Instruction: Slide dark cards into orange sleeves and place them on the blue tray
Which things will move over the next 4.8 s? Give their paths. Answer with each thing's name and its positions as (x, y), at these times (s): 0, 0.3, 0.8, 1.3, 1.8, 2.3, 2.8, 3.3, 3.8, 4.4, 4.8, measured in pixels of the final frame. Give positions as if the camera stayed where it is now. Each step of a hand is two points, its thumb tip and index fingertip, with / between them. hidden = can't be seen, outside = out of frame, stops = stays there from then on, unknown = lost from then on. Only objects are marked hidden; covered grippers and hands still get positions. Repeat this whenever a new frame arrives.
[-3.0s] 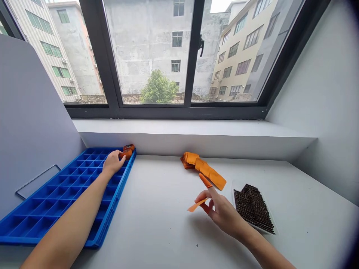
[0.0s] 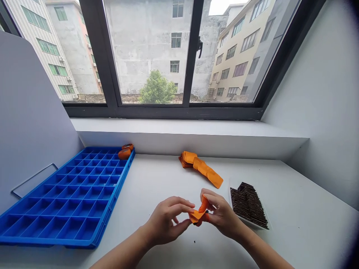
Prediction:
orange sleeve: (196, 217) (194, 215) (188, 202) (187, 203) (190, 206) (192, 210) (193, 212) (193, 213) stops
dark card: hidden hidden hidden hidden (208, 192) (200, 200) (202, 203) (201, 205) (204, 206) (204, 209) (201, 212)
left hand: (189, 223)/(196, 215) (190, 216)/(193, 218) (187, 202)/(192, 204) (188, 204)/(188, 200) (194, 206)/(191, 207) (197, 213)/(192, 211) (198, 216)/(192, 212) (199, 218)/(193, 214) (200, 221)/(192, 215) (198, 222)/(190, 215) (197, 219)/(188, 214)
right hand: (192, 215)/(205, 216) (194, 212)/(198, 212) (243, 189)/(243, 189) (240, 188)/(241, 194) (219, 190)/(213, 188) (211, 193)/(205, 193) (213, 196)/(207, 196) (211, 198)/(205, 198) (214, 198)/(208, 200) (214, 200)/(209, 201) (206, 204)/(201, 202)

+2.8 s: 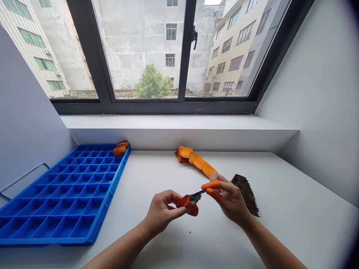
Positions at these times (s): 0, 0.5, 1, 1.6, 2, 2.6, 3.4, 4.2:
orange sleeve: (188, 205) (187, 206) (188, 208) (188, 208) (187, 208) (183, 199) (185, 203) (189, 208)
dark card: (196, 196) (195, 198) (198, 198) (198, 201) (196, 204) (186, 189) (189, 194) (192, 195)
left hand: (192, 208)/(187, 205) (193, 210)/(187, 207) (194, 212)/(187, 208) (193, 214)/(185, 208) (192, 211)/(183, 207) (187, 202)/(178, 201) (188, 208)/(179, 204) (194, 220)/(191, 210)
right hand: (207, 188)/(201, 189) (205, 191)/(199, 191) (208, 190)/(202, 193) (208, 192)/(203, 193) (201, 196)/(196, 195) (198, 194)/(201, 193) (193, 194)/(194, 198) (194, 198)/(196, 200)

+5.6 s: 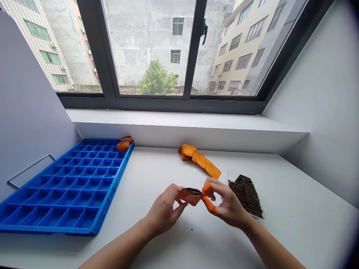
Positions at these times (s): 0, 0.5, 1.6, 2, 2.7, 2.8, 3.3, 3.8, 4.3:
orange sleeve: (190, 197) (186, 197) (186, 200) (186, 200) (183, 202) (183, 201) (181, 199) (183, 195) (183, 200)
left hand: (187, 203)/(190, 196) (187, 204)/(187, 198) (187, 207)/(187, 203) (187, 204)/(187, 204) (185, 202)/(184, 206) (184, 202)/(184, 206) (185, 199)/(185, 202) (186, 196)/(187, 202) (186, 203)/(187, 196)
right hand: (204, 198)/(207, 200) (198, 199)/(200, 202) (192, 205)/(189, 198) (192, 205)/(189, 201) (192, 204)/(187, 203) (192, 203)/(186, 202) (195, 200)/(188, 198) (199, 194)/(191, 188) (194, 197)/(192, 198)

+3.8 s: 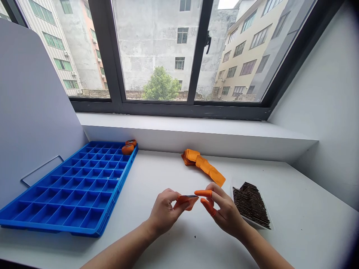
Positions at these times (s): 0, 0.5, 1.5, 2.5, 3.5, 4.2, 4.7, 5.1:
orange sleeve: (187, 200) (186, 205) (137, 156) (128, 148) (128, 149) (126, 154) stops
left hand: (190, 202)/(191, 207) (190, 209)/(191, 201) (136, 156)/(135, 157) (126, 146)/(126, 150) (128, 148)/(125, 150) (127, 154)/(123, 155) (125, 157)/(123, 157) (124, 158)/(125, 155)
right hand: (203, 200)/(195, 193) (198, 203)/(196, 204) (198, 199)/(194, 187) (198, 203)/(192, 196) (200, 204)/(191, 202) (200, 204)/(192, 203) (205, 199)/(197, 195) (246, 178)/(247, 179)

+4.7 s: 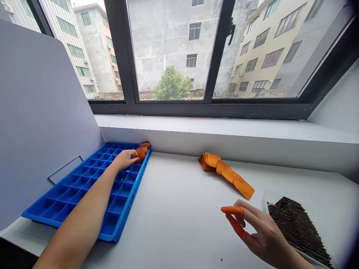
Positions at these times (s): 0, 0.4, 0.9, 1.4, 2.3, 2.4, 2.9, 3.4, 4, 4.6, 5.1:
orange sleeve: hidden hidden hidden hidden (219, 185) (215, 184) (210, 184) (221, 182) (219, 190) (215, 206) (211, 204)
small bunch of orange sleeves: (244, 188) (244, 188) (244, 188) (246, 190) (224, 190) (223, 189) (222, 205) stops
right hand: (234, 215)/(224, 210) (292, 194)/(292, 196) (270, 194)/(268, 192) (249, 194)/(249, 189) (236, 190)/(236, 196) (234, 191)/(233, 196) (226, 188)/(228, 193) (228, 186)/(233, 192) (231, 191)/(229, 198) (222, 208)/(231, 219) (218, 209)/(231, 223)

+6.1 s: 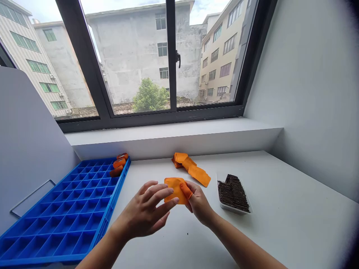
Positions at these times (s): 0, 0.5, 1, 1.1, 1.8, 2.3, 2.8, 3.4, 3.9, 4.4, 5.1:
orange sleeve: (176, 190) (166, 204) (164, 201) (165, 200) (168, 203) (170, 200) (167, 201) (167, 202) (172, 205) stops
dark card: hidden hidden hidden hidden hidden hidden hidden hidden (194, 175) (173, 191) (173, 193)
left hand: (167, 208)/(177, 200) (162, 205)/(169, 204) (162, 198)/(160, 206) (163, 199)/(163, 205) (168, 209)/(169, 203) (165, 203)/(173, 200) (164, 196)/(172, 201) (165, 196)/(172, 209) (169, 202)/(174, 210) (168, 204)/(171, 203) (166, 204)/(169, 203)
right hand: (180, 182)/(175, 190) (167, 196)/(175, 207) (167, 200)/(166, 199) (166, 199)/(166, 201) (167, 203)/(173, 204) (167, 206)/(175, 202) (222, 179)/(226, 178) (223, 178)/(230, 183) (199, 172)/(201, 177) (178, 186)/(179, 191) (176, 188)/(179, 193)

